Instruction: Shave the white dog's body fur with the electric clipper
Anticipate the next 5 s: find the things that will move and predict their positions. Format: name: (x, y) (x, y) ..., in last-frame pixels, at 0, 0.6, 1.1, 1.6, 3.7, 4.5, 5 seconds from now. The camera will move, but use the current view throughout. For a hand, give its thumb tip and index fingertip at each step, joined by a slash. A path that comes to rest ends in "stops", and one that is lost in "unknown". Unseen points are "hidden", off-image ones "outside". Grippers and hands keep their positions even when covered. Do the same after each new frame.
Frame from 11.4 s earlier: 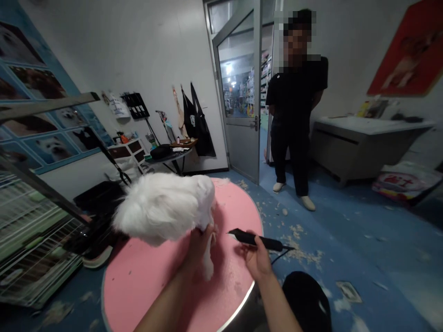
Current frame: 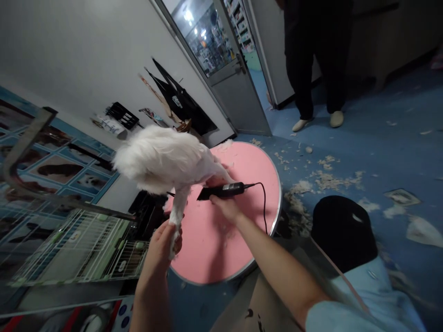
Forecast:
black corded electric clipper: (221, 191) (217, 226) (203, 213) (210, 220) (221, 219) (201, 207) hidden
small white dog: (173, 162) (170, 167) (164, 171) (163, 168) (164, 165) (166, 161) (166, 161)
left hand: (177, 222)/(180, 220) (181, 227)/(186, 232) (168, 234)/(172, 248) (166, 237)/(169, 252) (186, 200)/(183, 201) (178, 205)/(172, 211) (179, 204)/(173, 211)
right hand: (209, 196)/(211, 187) (211, 219)/(205, 223) (197, 212)/(196, 210) (201, 213)/(198, 218) (213, 210)/(207, 213) (196, 201)/(186, 204) unknown

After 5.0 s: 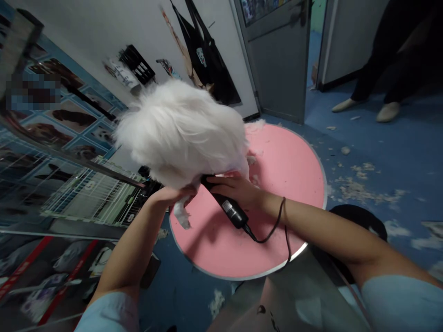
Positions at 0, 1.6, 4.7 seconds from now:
black corded electric clipper: hidden (228, 204) (300, 114)
small white dog: (190, 136) (201, 134) hidden
left hand: (198, 191)/(190, 198) (203, 192)/(201, 194) unknown

